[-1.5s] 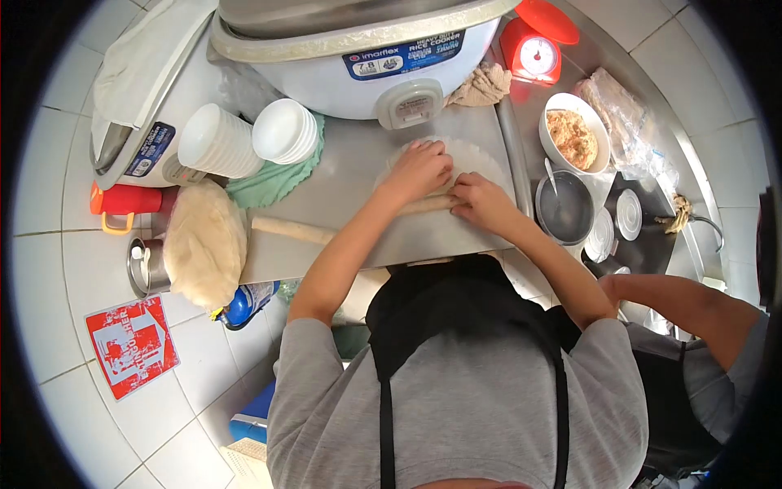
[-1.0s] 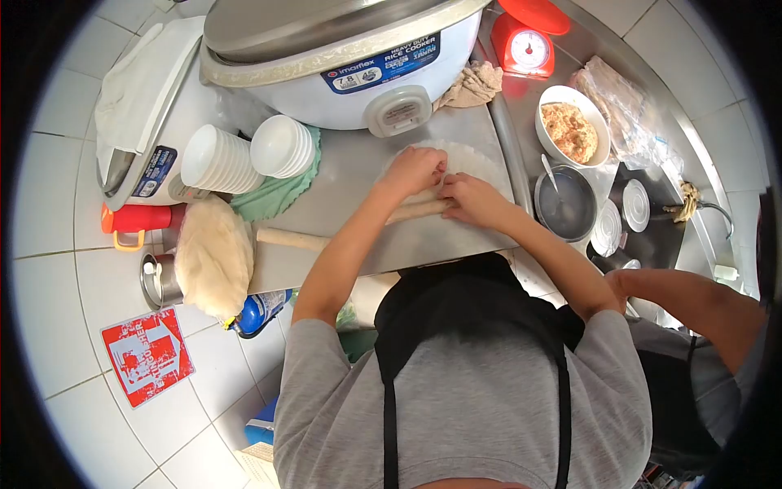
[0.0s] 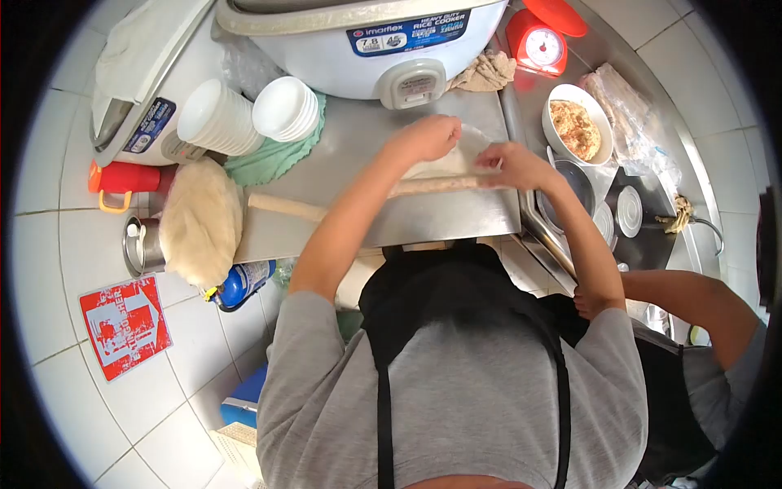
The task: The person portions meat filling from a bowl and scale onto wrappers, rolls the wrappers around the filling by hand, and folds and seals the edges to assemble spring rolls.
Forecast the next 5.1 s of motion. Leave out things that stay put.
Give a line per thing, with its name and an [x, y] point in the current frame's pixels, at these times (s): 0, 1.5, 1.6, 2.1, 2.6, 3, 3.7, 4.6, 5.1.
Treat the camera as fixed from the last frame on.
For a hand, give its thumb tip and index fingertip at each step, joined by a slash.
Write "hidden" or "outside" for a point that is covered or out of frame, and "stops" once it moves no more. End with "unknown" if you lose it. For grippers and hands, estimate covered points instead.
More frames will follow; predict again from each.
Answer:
left hand: [454, 137]/[453, 135] [474, 202]/[471, 184] [475, 201]/[472, 182] [449, 206]/[444, 186] [447, 209]/[444, 186] [432, 208]/[429, 188] [410, 198]/[415, 178] [401, 206]/[397, 185] [400, 212]/[394, 194]
right hand: [489, 181]/[484, 168] [497, 199]/[496, 184] [492, 200]/[491, 184] [477, 202]/[476, 187] [467, 205]/[464, 191] [453, 204]/[449, 189] [433, 206]/[430, 190] [408, 211]/[404, 195] [407, 210]/[406, 194]

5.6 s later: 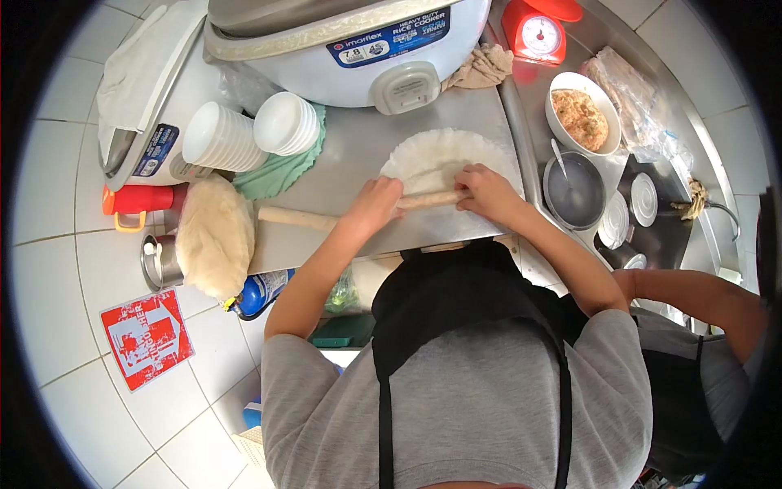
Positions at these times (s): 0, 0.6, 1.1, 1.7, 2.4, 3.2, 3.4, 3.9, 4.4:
left hand: [400, 215]/[395, 202] [473, 208]/[468, 191] [470, 212]/[469, 195] [469, 211]/[469, 194] [415, 219]/[409, 203] [441, 216]/[448, 194] [440, 216]/[447, 190] [441, 207]/[446, 182] [436, 197]/[441, 173]
right hand: [463, 208]/[464, 192] [449, 156]/[447, 144] [492, 209]/[490, 189] [489, 212]/[484, 193] [489, 209]/[488, 194] [472, 208]/[470, 195] [467, 210]/[462, 196] [462, 205]/[455, 189] [463, 197]/[453, 181]

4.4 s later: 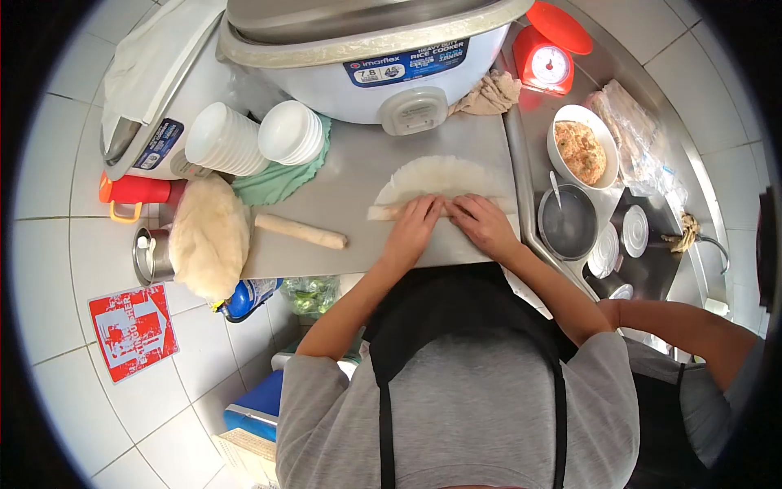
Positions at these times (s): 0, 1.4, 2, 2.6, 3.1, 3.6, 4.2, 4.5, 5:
left hand: [433, 221]/[440, 198] [447, 210]/[455, 187] stops
right hand: [459, 223]/[452, 207] [549, 245]/[558, 237] [491, 198]/[471, 177] [447, 183]/[424, 168] [561, 259]/[565, 253] [430, 179]/[411, 171] [449, 163]/[428, 156] [591, 188]/[590, 179] [590, 229]/[611, 224]

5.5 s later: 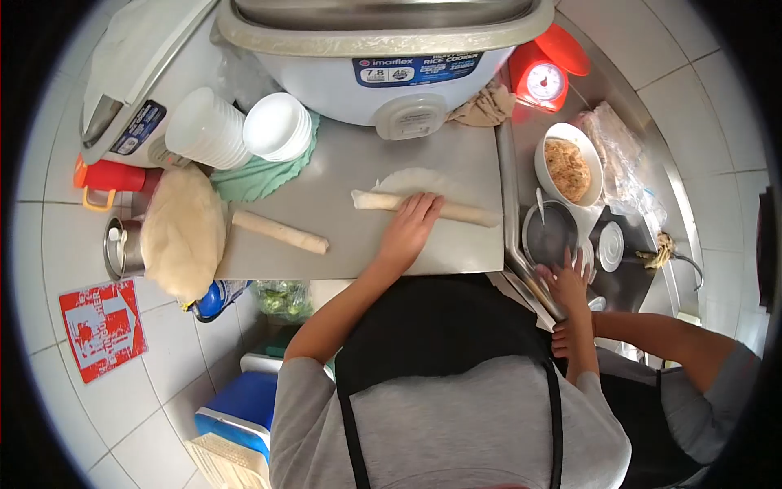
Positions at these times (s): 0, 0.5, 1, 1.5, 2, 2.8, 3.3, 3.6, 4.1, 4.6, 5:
spring roll wrapper with meat filling: [426, 207] [428, 206] [429, 206] [432, 199] [433, 179] [430, 205] [427, 216] [420, 212] [418, 216] [429, 214] [429, 212]
left hand: [430, 221]/[440, 198] [431, 217]/[442, 198] [433, 220]/[442, 199] [427, 209]/[436, 189] [427, 195]/[432, 168] [408, 213]/[418, 194] [377, 227]/[382, 201] [377, 224]/[377, 198] [370, 227]/[370, 211] [377, 222]/[379, 203] [462, 229]/[467, 203]
right hand: [543, 271]/[551, 270] [413, 197]/[391, 190] [444, 195]/[430, 175] [444, 219]/[443, 202] [446, 189]/[445, 176] [443, 219]/[438, 198] [422, 243]/[412, 209] [438, 224]/[427, 192] [426, 248]/[401, 228] [408, 239]/[392, 213] [524, 226]/[533, 213]

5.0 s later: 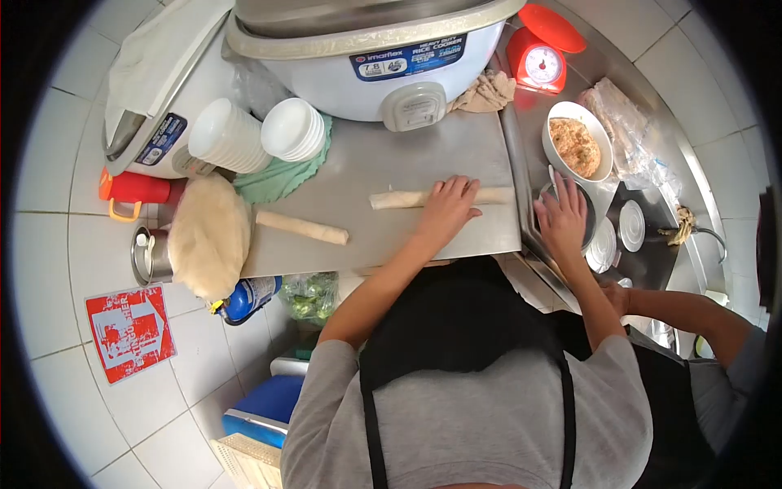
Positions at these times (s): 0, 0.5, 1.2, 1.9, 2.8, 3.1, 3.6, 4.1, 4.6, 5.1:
spring roll wrapper with meat filling: [442, 197] [435, 193] [443, 214] [412, 203] [442, 218] [444, 217] [431, 202] [398, 184] [462, 175] [487, 189]
left hand: [476, 211]/[477, 185] [482, 202]/[465, 181] [472, 225]/[454, 208] [465, 254]/[441, 201] [457, 228]/[458, 228] [458, 237]/[460, 220] [409, 208]/[447, 211] [398, 185]/[372, 144] [492, 184]/[473, 170] [498, 222]/[485, 186]
right hand: [537, 203]/[544, 189] [565, 245]/[571, 247] [506, 237]/[515, 213] [458, 217]/[459, 206] [482, 224]/[475, 221] [474, 220]/[461, 214] [451, 183]/[435, 161] [447, 188]/[442, 171] [515, 204]/[521, 172] [516, 204]/[518, 195]

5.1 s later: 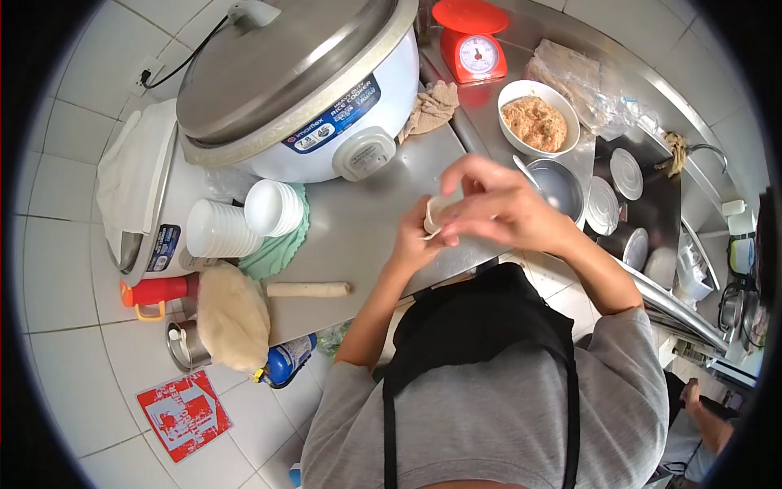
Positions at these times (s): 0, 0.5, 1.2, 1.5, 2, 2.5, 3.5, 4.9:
spring roll wrapper with meat filling: [436, 216] [439, 230] [446, 237] [428, 221] [426, 223] [436, 237] [460, 241] [423, 220]
left hand: [461, 240]/[444, 207] [426, 245]/[445, 222] [443, 252]/[452, 231] [458, 248]/[440, 215] [445, 240]/[433, 218] [428, 245]/[452, 237] [448, 240]/[470, 249] [450, 216]/[450, 202]
right hand: [459, 225]/[458, 216] [552, 224]/[559, 221] [476, 247]/[473, 229] [457, 226]/[453, 218] [445, 221]/[448, 214] [447, 241]/[439, 231] [477, 238]/[465, 233] [456, 219]/[466, 208]

